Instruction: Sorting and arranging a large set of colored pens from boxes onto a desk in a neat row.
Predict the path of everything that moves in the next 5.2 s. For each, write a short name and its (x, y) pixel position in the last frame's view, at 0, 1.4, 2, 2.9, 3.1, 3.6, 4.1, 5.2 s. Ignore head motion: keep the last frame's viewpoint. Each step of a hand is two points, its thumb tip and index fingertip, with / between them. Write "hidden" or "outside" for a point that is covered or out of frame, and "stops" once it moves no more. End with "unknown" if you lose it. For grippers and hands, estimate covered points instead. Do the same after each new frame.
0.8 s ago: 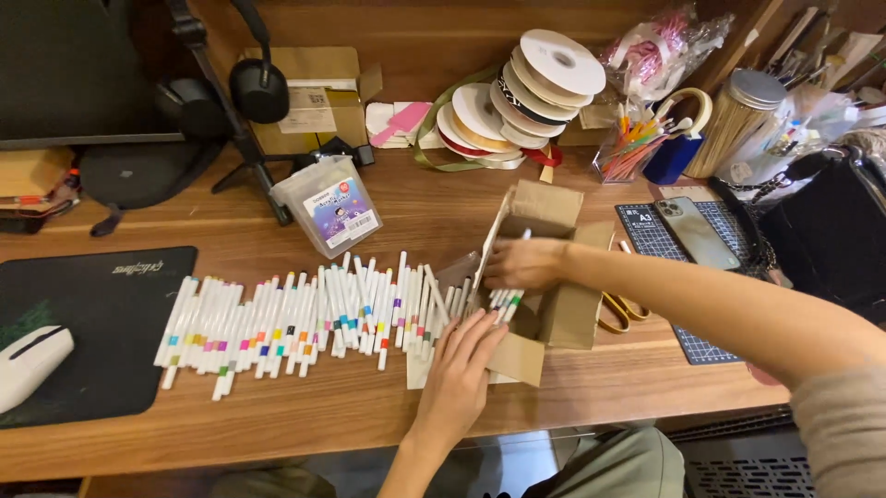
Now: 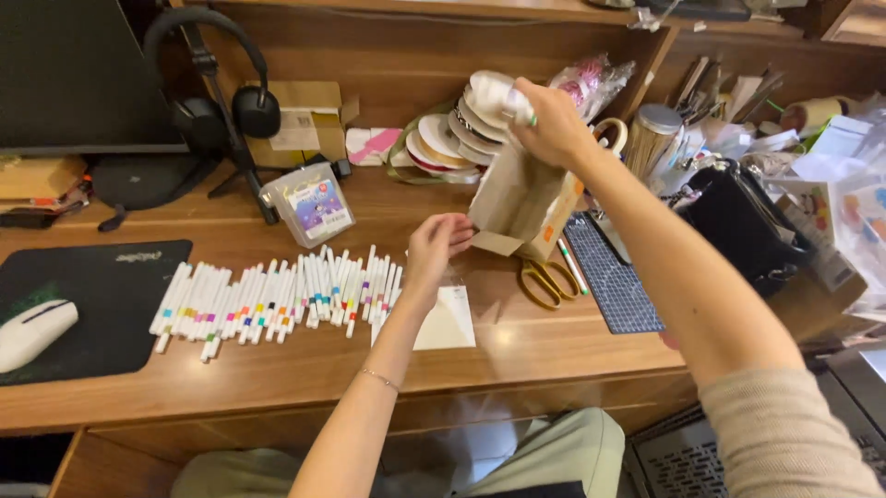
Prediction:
small open cardboard box: (525, 205) (545, 201) stops
bunch of white marker pens: (504, 100) outside (405, 492) outside outside (426, 497) (405, 497) outside
left hand: (448, 219)/(465, 221) outside outside outside outside outside outside outside
right hand: (516, 134)/(502, 102) outside (425, 481)/(422, 474) (482, 449)/(463, 439) (474, 446)/(459, 455) (457, 468)/(455, 466) (488, 452)/(484, 462) (484, 462)/(480, 460)

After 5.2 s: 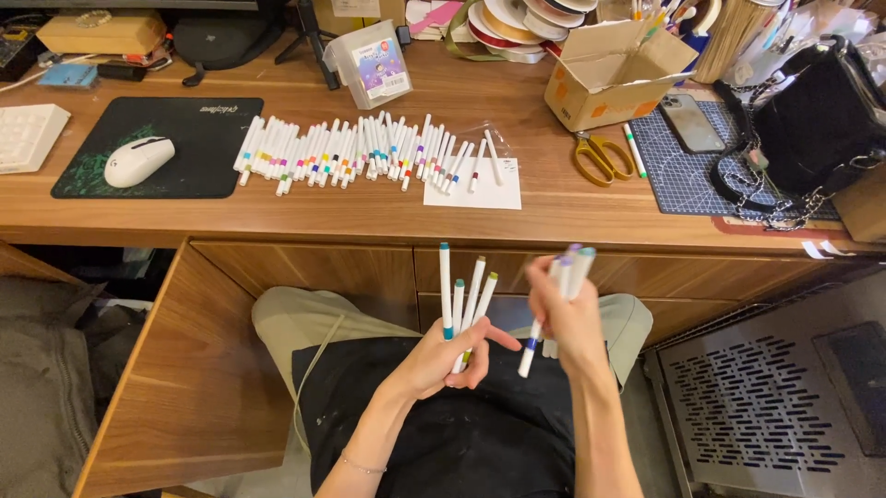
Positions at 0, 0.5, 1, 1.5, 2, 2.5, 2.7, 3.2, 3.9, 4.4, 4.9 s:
bunch of white marker pens: (556, 302) (574, 301) (573, 308) (512, 332) (503, 298) (488, 233) (492, 152) (443, 141) (458, 139) (446, 128) (446, 128)
left hand: (486, 315)/(511, 344) (481, 315)/(497, 363) (476, 310)/(499, 360) (477, 323)/(502, 376) (496, 310)/(520, 317) (503, 258)/(526, 261) (467, 178)/(466, 173) (433, 93)/(452, 94) (480, 107)/(463, 87) (530, 132)/(517, 102) (515, 164)/(514, 133)
right hand: (528, 274)/(524, 274) (559, 260)/(542, 290) (555, 265)/(548, 276) (481, 302)/(480, 299) (495, 259)/(491, 278) (472, 191)/(463, 214) (484, 120)/(482, 129) (446, 142)/(453, 130) (501, 125)/(501, 109) unknown

